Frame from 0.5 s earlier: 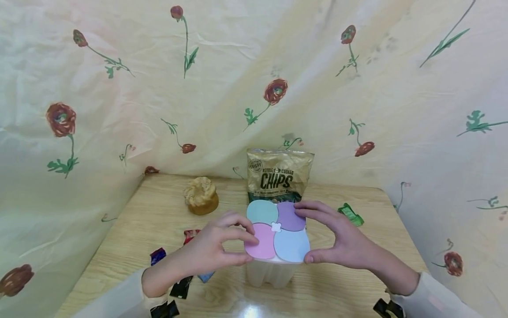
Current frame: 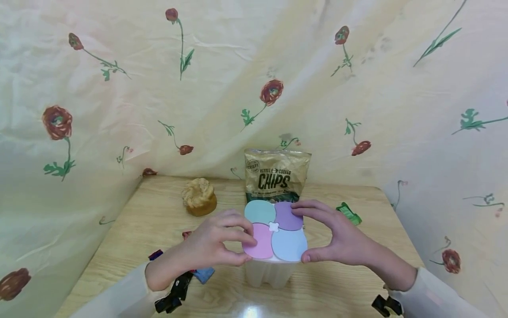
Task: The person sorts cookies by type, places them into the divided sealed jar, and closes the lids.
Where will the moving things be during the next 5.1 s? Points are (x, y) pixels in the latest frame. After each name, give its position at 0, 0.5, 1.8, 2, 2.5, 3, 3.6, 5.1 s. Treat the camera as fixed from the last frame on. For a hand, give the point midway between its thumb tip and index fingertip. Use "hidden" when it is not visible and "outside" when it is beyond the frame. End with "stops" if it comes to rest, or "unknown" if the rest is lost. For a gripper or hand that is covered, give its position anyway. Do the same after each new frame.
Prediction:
pink jar flip lid: (259, 241) (260, 240) (269, 232) (269, 231) (271, 229) (274, 226) (272, 225) (271, 224)
left hand: (261, 252) (263, 253) (266, 224) (268, 222) (271, 220) (276, 217) (270, 214) (199, 226)
right hand: (305, 235) (305, 235) (305, 238) (303, 237) (296, 238) (293, 240) stops

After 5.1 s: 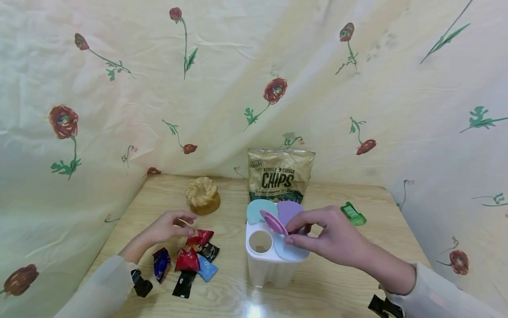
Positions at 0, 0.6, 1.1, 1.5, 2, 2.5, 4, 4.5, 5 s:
red cookie packet: (200, 238) (201, 238) (200, 235) (197, 231) (195, 226) (192, 222) (240, 227) (248, 234) (257, 235)
left hand: (203, 224) (199, 232) (199, 239) (197, 234) (194, 227) (193, 217) (232, 218) (244, 225) (263, 227)

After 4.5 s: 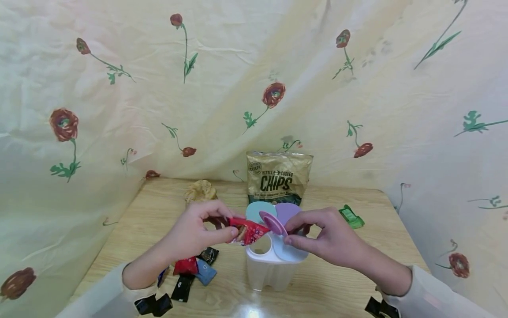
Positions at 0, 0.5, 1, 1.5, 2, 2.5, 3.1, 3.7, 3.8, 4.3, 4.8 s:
red cookie packet: (248, 231) (258, 233) (260, 240) (262, 240) (259, 239) (258, 240) (258, 239) (260, 244) (260, 244) (261, 245) (256, 244)
left hand: (243, 227) (261, 229) (268, 238) (272, 242) (266, 236) (271, 241) (275, 238) (269, 242) (270, 242) (273, 246) (276, 251)

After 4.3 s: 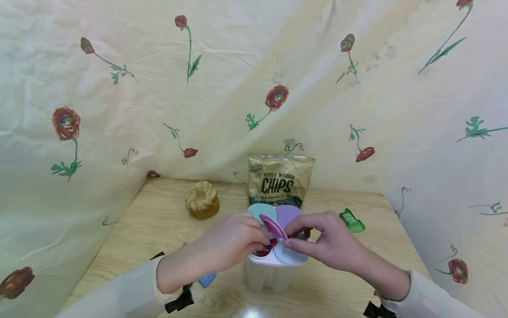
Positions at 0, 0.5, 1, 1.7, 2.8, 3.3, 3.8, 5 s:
red cookie packet: (190, 271) (190, 271) (190, 271) (190, 271) (187, 265) (187, 264) (189, 263) (190, 246)
left hand: (275, 249) (278, 254) (271, 259) (219, 232) (197, 264) (197, 261) (195, 262) (201, 243)

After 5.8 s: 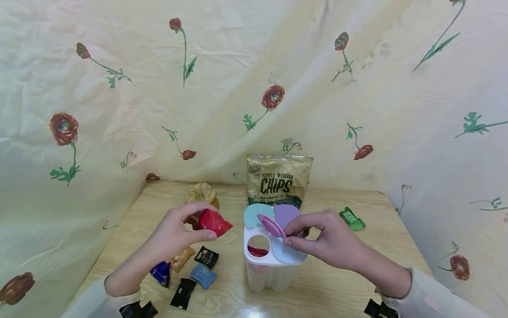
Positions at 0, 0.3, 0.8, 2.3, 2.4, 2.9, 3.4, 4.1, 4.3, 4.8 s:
red cookie packet: (214, 223) (226, 220) (245, 228) (257, 240) (257, 240) (260, 242) (261, 245) stops
left hand: (226, 223) (235, 220) (254, 228) (272, 246) (270, 241) (264, 241) (270, 244) (270, 248) (271, 246) (266, 254)

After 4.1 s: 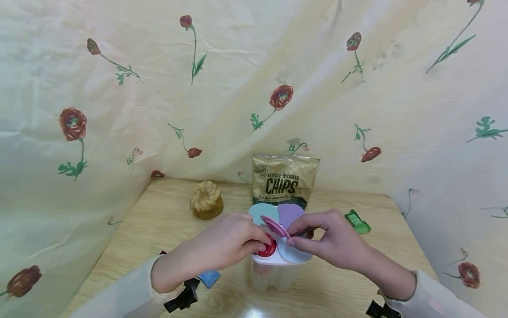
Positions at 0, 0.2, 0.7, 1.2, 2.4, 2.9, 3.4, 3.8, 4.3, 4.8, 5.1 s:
dark blue cookie packet: (168, 265) (168, 265) (168, 265) (168, 265) (168, 265) (168, 265) (169, 266) (168, 268) (170, 266) (171, 259) (176, 249)
left hand: (277, 250) (277, 248) (273, 256) (274, 260) (200, 224) (185, 240) (173, 259) (173, 267) (171, 265) (174, 250) (178, 242)

